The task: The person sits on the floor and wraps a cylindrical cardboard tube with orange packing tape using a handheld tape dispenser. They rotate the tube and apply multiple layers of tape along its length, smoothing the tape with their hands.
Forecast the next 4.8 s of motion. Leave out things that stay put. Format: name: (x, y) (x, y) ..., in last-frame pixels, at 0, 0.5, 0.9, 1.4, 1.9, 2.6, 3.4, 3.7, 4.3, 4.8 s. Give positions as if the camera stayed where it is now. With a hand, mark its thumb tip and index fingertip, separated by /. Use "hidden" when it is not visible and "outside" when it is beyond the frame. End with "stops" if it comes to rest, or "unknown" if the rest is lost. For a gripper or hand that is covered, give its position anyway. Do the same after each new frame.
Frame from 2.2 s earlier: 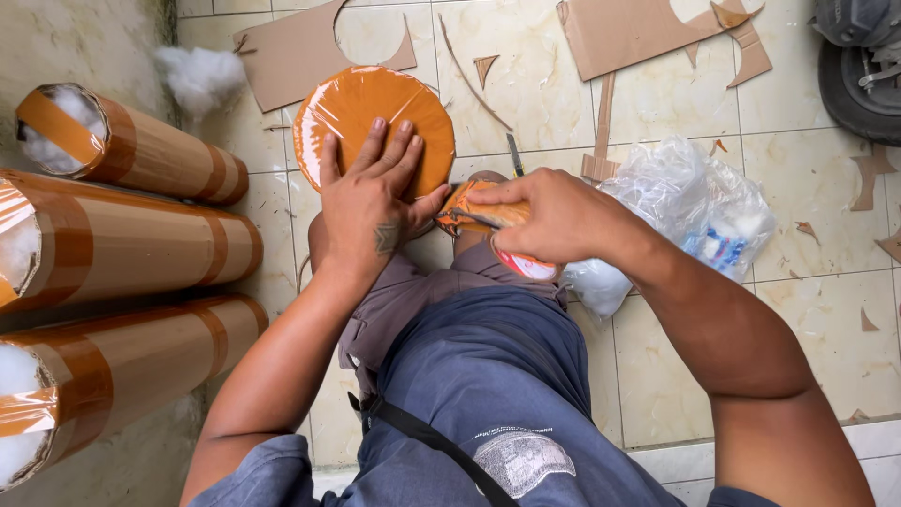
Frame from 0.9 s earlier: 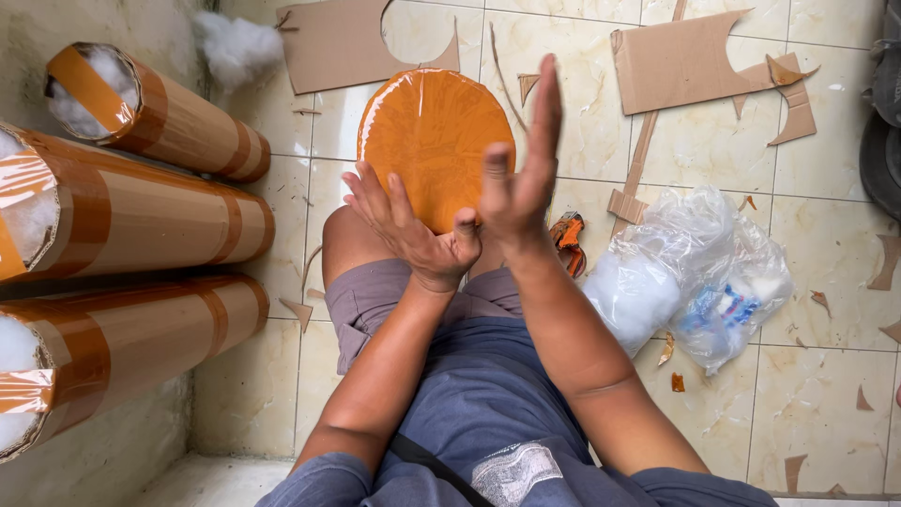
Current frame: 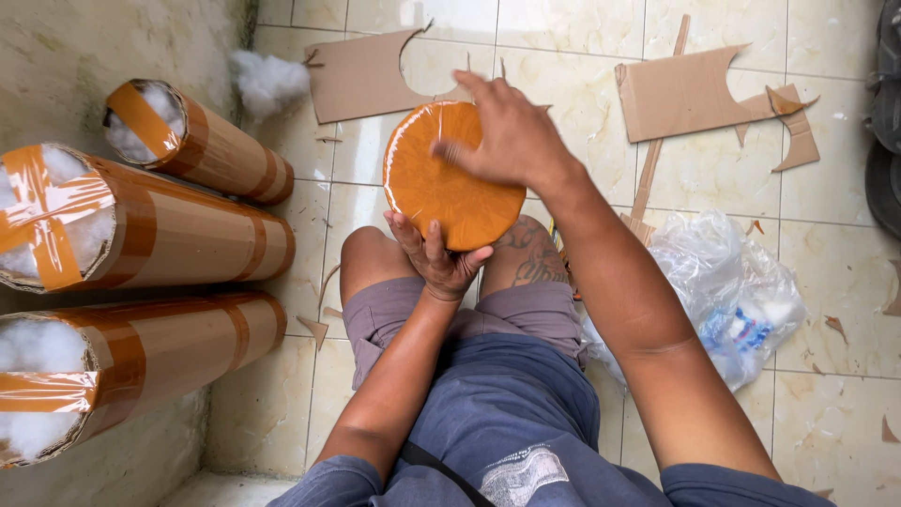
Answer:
cardboard tube with ends sealed in orange tape: (453, 176) (461, 182) (462, 183) (460, 167) (459, 172) (455, 136) (453, 221) (463, 186) (387, 104) (387, 103)
left hand: (489, 255)/(431, 224) (492, 259)/(434, 232) (476, 258)/(437, 236) (464, 251)/(443, 225) (451, 245)/(423, 231) (400, 167)/(402, 147) (373, 343)/(368, 190) (410, 247)/(359, 134) (320, 27)/(352, 48) (314, 37)/(356, 52)
right hand: (431, 151)/(463, 71) (450, 85)/(476, 118) (525, 95)/(498, 98) (483, 238)/(525, 158) (531, 203)/(535, 151) (456, 203)/(485, 134) (501, 153)/(475, 183) (488, 163)/(482, 194) (474, 73)/(509, 46) (476, 81)/(506, 55)

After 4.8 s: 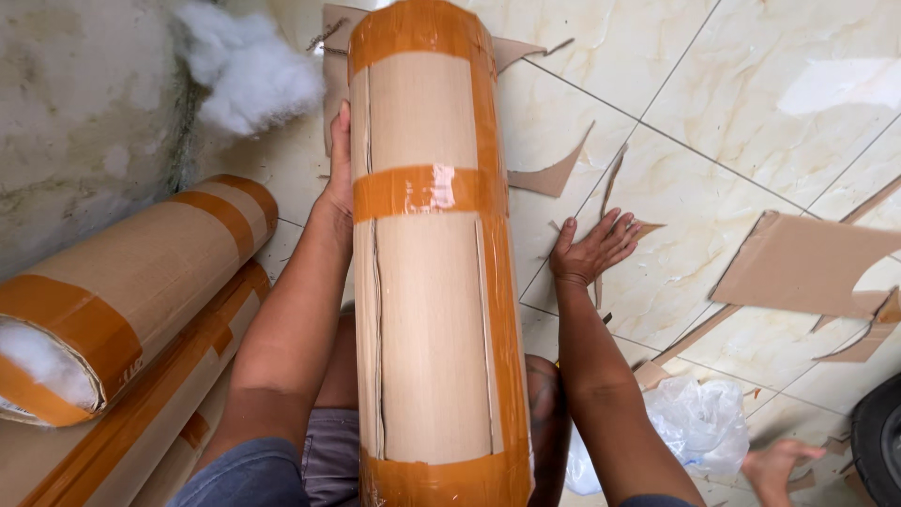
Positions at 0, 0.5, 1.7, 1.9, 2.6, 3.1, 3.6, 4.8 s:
cardboard tube with ends sealed in orange tape: (434, 246) (420, 285) (466, 301) (460, 311) (460, 358) (446, 310) (451, 329) (508, 409)
orange handheld tape dispenser: (581, 404) (581, 404) (581, 404) (581, 404) (581, 404) (578, 396) (572, 414) (512, 421)
left hand: (339, 95)/(409, 98) (353, 161)/(393, 158) (432, 344)/(441, 298) (421, 346)/(415, 298) (421, 419)/(425, 349) (430, 356)/(431, 318) (452, 387)/(396, 324) (513, 462)/(518, 402)
right hand: (572, 203)/(633, 190) (563, 210)/(633, 200) (470, 420)/(504, 380) (469, 402)/(503, 361) (441, 432)/(489, 413) (542, 396)/(566, 403) (540, 422)/(558, 413) (514, 435)/(517, 440)

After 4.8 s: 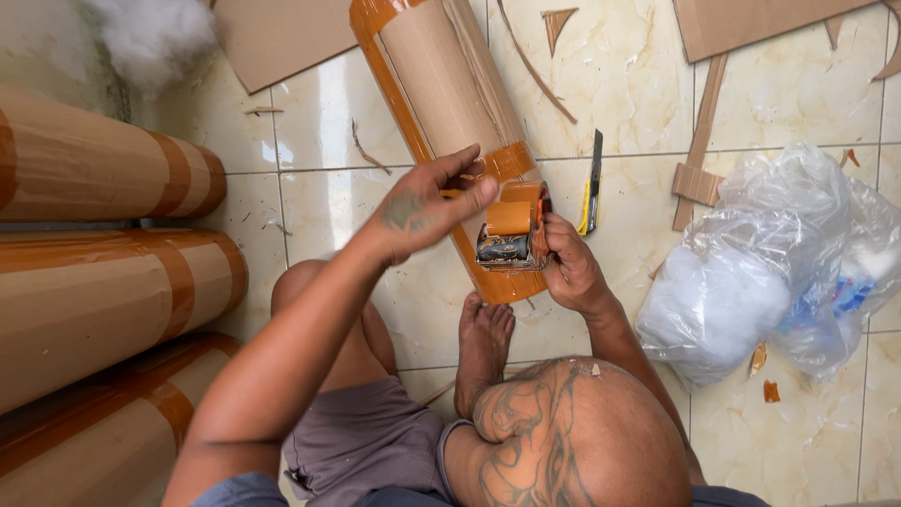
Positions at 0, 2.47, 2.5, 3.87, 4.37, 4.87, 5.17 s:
cardboard tube with ends sealed in orange tape: (450, 127) (434, 140) (434, 140) hidden hidden (454, 126) (447, 127)
orange handheld tape dispenser: (515, 228) (471, 49) (471, 49) (470, 51) (512, 156) (513, 158) (515, 165)
left hand: (492, 182)/(478, 151) outside outside unknown
right hand: (532, 252)/(530, 240) (460, 112)/(480, 42) (459, 112)/(479, 41) (448, 111)/(470, 55) (494, 210)/(509, 159) (497, 204)/(509, 164) (496, 207)/(507, 167)

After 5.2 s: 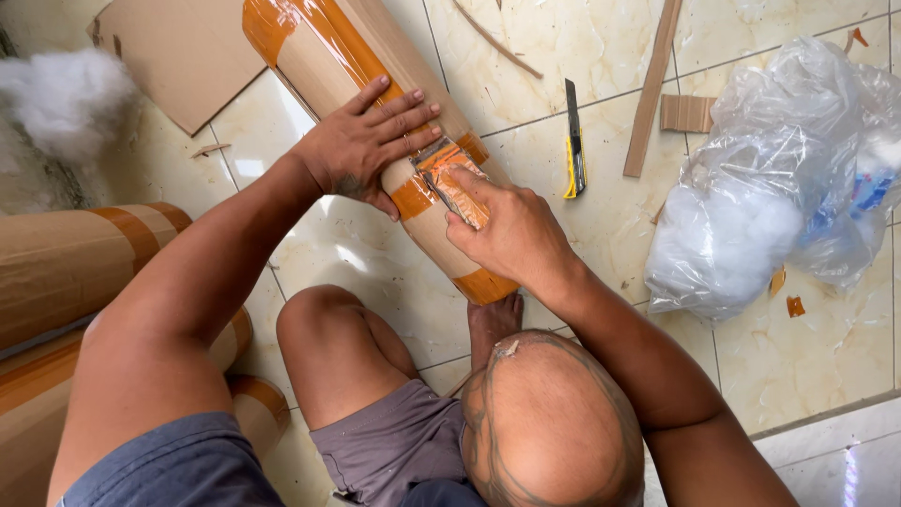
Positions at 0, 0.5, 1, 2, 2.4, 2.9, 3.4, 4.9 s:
cardboard tube with ends sealed in orange tape: (383, 134) (402, 143) (426, 149) (435, 151) (432, 138) (411, 134) (387, 134) hidden
orange handheld tape dispenser: (455, 183) (498, 242) (540, 298) (564, 316) (584, 329) (610, 282) (535, 259) (354, 59)
left hand: (392, 226)/(440, 127) (395, 220)/(433, 126) (413, 236)/(448, 124) (541, 294)/(521, 227) (538, 276)/(530, 221) (532, 263)/(521, 223) (481, 224)/(490, 218) unknown
right hand: (452, 219)/(454, 169) (502, 282)/(502, 227) (542, 339)/(544, 286) (563, 348)/(557, 304) (570, 335)/(562, 300) (612, 324)/(635, 274) (539, 311)/(559, 277) (358, 108)/(362, 32)

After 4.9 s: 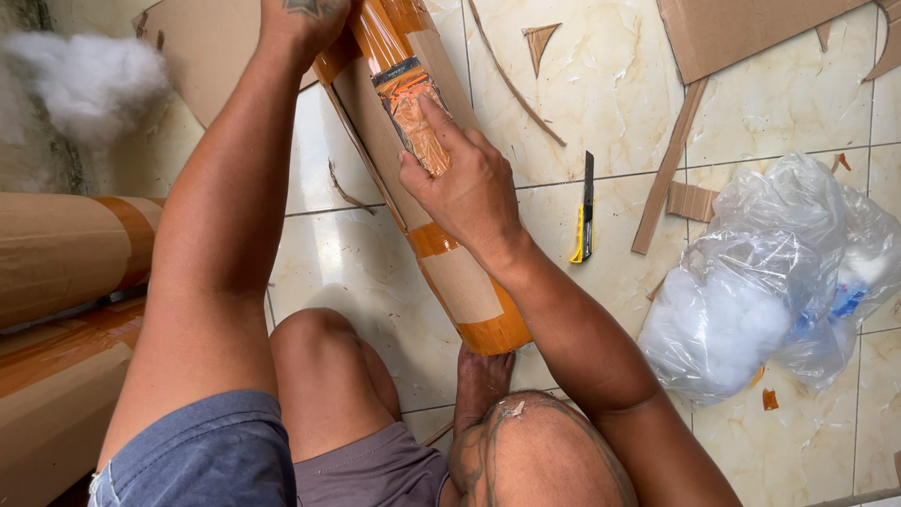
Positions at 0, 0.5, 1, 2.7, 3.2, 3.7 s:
cardboard tube with ends sealed in orange tape: hidden (426, 173) (427, 173) hidden hidden (471, 197)
orange handheld tape dispenser: (414, 115) (414, 107) (414, 107) (554, 375) (556, 400) (548, 393)
right hand: (408, 160)/(427, 93) (404, 146)/(425, 82) (406, 147)/(426, 83) (552, 427)/(564, 376) (554, 450)/(564, 402) (543, 440)/(556, 395)

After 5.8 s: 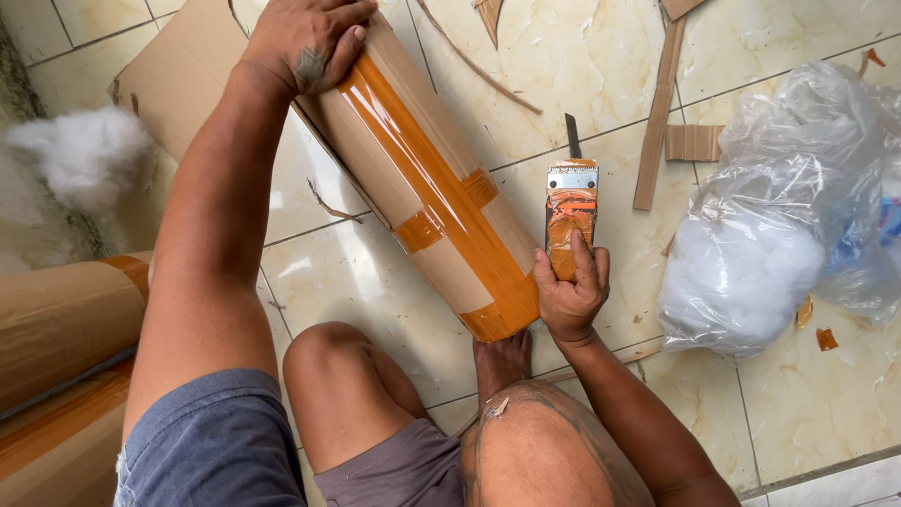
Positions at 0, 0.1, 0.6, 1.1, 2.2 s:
cardboard tube with ends sealed in orange tape: (420, 176) (419, 178) (402, 169) (391, 176) (374, 202)
orange handheld tape dispenser: (570, 215) (571, 214) (578, 211) (591, 202) (534, 297)
left hand: (359, 31)/(369, 9) (366, 49)/(375, 20) (521, 291)/(528, 242) (541, 329)/(542, 258) (460, 270)/(474, 246)
right hand: (539, 248)/(577, 220) (538, 248)/(575, 221) (545, 248)/(583, 222) (562, 236)/(601, 206) (544, 352)/(564, 318)

